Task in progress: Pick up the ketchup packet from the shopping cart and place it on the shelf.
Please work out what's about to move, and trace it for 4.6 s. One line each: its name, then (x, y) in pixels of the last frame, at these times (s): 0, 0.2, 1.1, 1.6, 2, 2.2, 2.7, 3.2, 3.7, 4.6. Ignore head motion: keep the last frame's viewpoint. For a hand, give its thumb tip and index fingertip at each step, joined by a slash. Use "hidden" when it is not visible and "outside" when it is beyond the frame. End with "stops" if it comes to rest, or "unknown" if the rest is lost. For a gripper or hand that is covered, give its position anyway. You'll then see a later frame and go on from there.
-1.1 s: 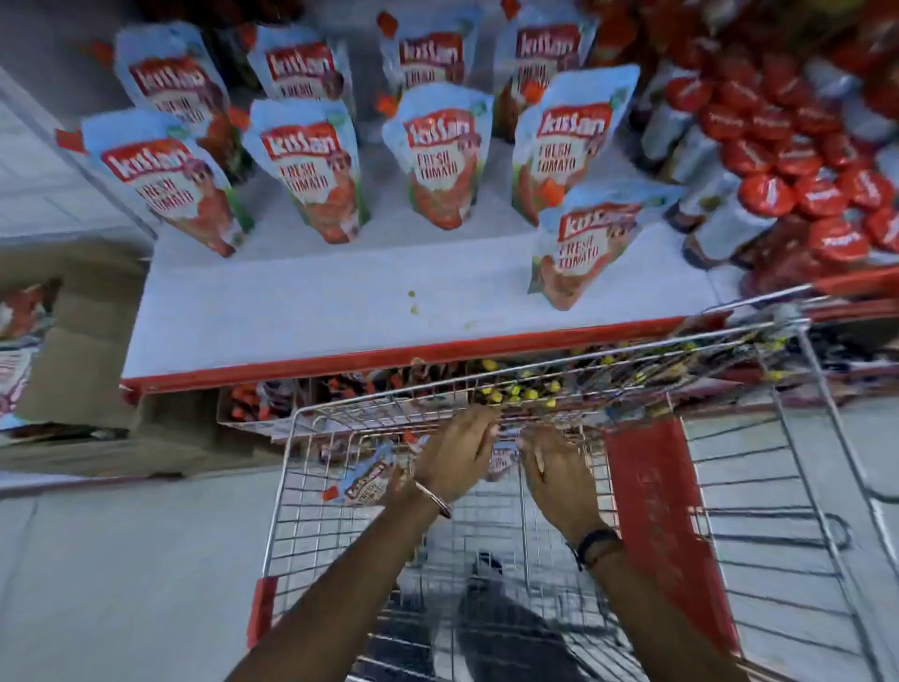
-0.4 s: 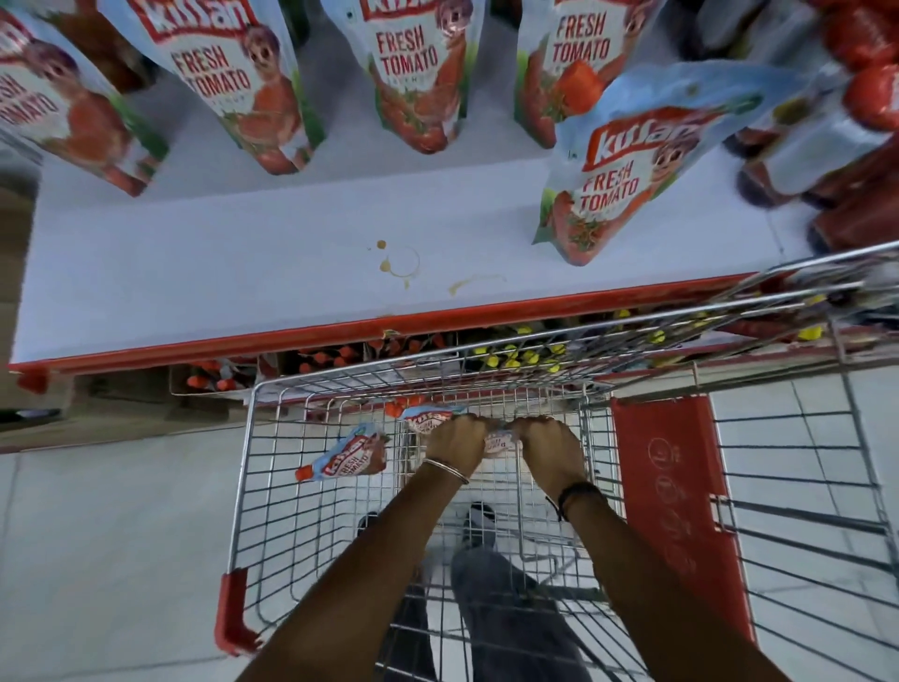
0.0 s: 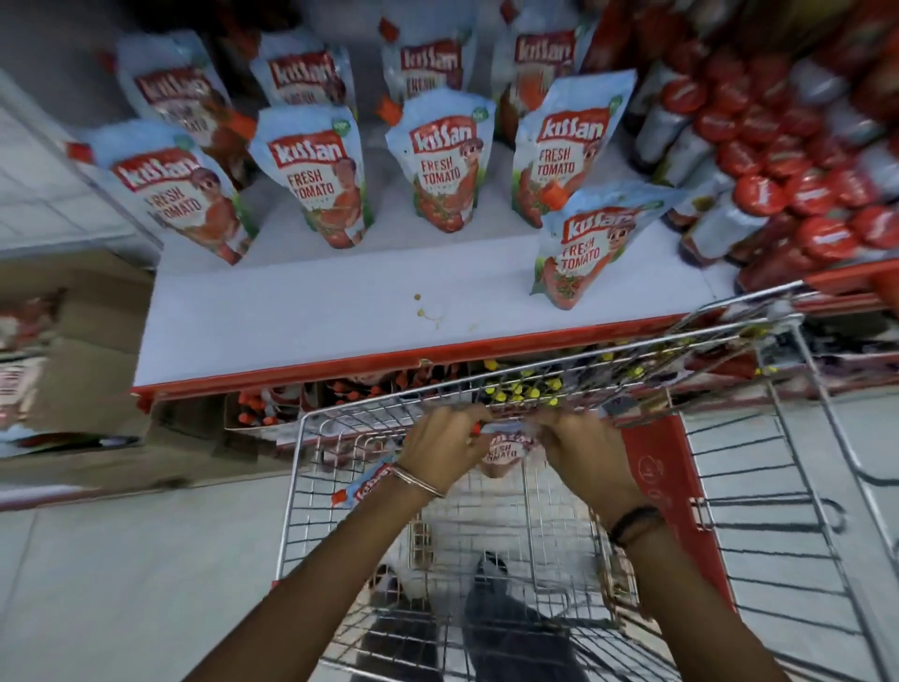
Kissan ketchup pouch with red cap: (506, 449) (501, 423) (454, 269) (452, 272) stops
Kissan ketchup pouch with red cap: (441, 451) (441, 451) (441, 451) (441, 451) (441, 451) (441, 451) (440, 452) (398, 444) (280, 311) (297, 280)
left hand: (485, 433)/(492, 420) (470, 401)/(482, 381) (420, 225)/(424, 214) (416, 237)/(406, 210) (422, 440)/(424, 420) (425, 452)/(430, 422) (416, 447)/(427, 433) (364, 428)/(376, 404) (228, 276)/(238, 254) (265, 246)/(268, 218)
right hand: (542, 426)/(529, 422) (538, 381)/(520, 371) (491, 202)/(476, 190) (485, 237)/(481, 205) (453, 425)/(455, 412) (458, 455)/(457, 424) (485, 441)/(462, 430) (443, 405)/(433, 400) (331, 228)/(319, 215) (348, 216)/(329, 189)

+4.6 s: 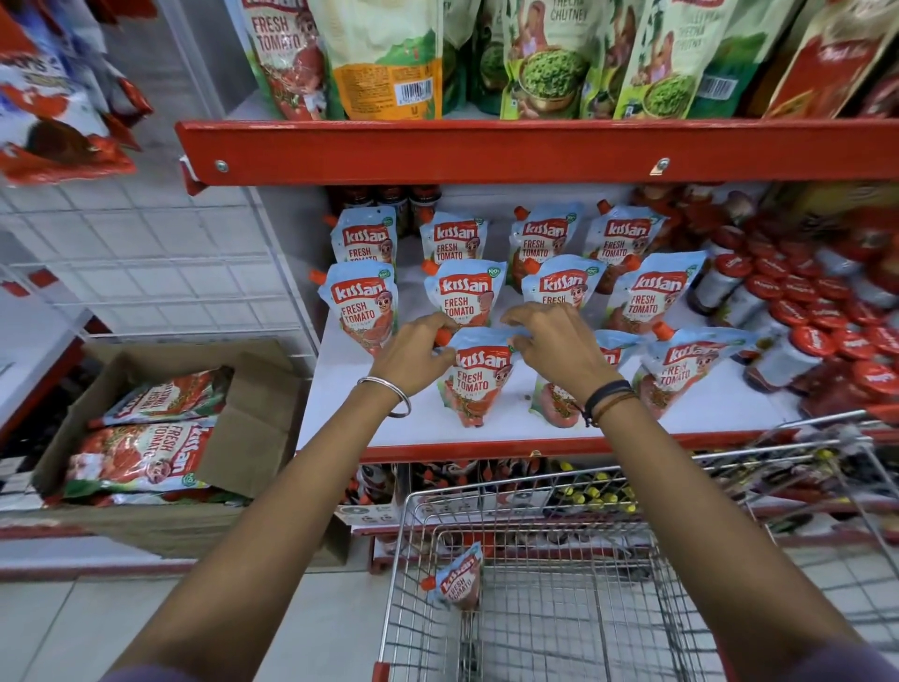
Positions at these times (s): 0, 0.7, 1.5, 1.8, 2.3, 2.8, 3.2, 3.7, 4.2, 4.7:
Kissan ketchup pouch with red cap: (459, 578) (459, 578) (465, 580) (452, 563) (366, 436) (352, 381) stops
left hand: (453, 349)/(453, 329) (445, 554)/(445, 526) (445, 568)/(444, 566) (427, 547)/(431, 538) (334, 404)/(326, 388) (322, 356)/(308, 346) (317, 357)/(312, 355) (316, 360)/(311, 357) (388, 328)/(389, 305) (455, 337)/(463, 327)
right hand: (521, 333)/(506, 314) (475, 540)/(468, 518) (506, 570)/(483, 566) (484, 535)/(469, 528) (399, 388)/(395, 378) (378, 336)/(368, 329) (389, 334)/(373, 326) (388, 338)/(375, 330) (479, 329)/(471, 304) (507, 329)/(492, 319)

